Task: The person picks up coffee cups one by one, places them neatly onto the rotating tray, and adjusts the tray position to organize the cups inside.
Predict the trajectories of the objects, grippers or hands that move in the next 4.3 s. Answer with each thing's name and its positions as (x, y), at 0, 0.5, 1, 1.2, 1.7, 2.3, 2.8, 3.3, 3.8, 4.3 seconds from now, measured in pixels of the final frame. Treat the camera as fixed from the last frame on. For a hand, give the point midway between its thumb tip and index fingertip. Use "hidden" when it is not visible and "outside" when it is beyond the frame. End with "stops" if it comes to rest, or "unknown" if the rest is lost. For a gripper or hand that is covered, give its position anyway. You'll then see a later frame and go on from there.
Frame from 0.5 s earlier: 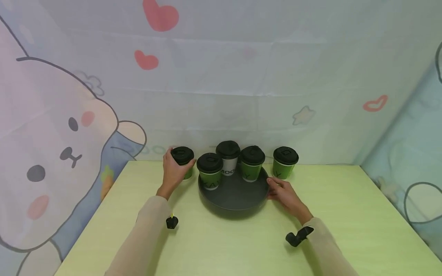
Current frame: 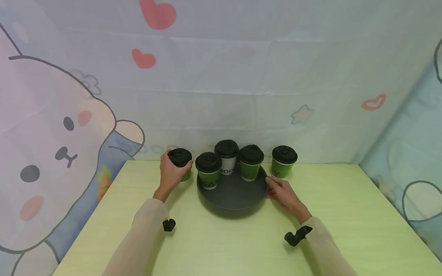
green paper coffee cup with black lid: (181, 164) (176, 165) (180, 166) (186, 167) (209, 174) (220, 184) (221, 187) (221, 187) (220, 187) (216, 186)
left hand: (183, 154) (179, 154) (183, 155) (190, 156) (210, 162) (220, 172) (221, 176) (221, 175) (217, 174) (191, 172)

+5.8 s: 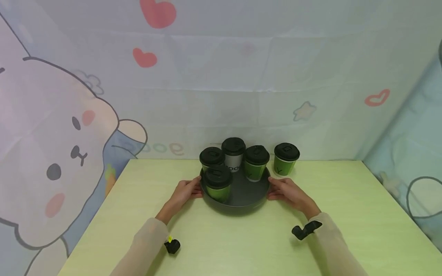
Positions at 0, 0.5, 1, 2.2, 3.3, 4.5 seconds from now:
green paper coffee cup with black lid: (285, 159) (285, 159) (285, 159) (283, 158) (286, 158) (257, 168)
right hand: (263, 181) (263, 182) (276, 180) (275, 148) (277, 148) (247, 158)

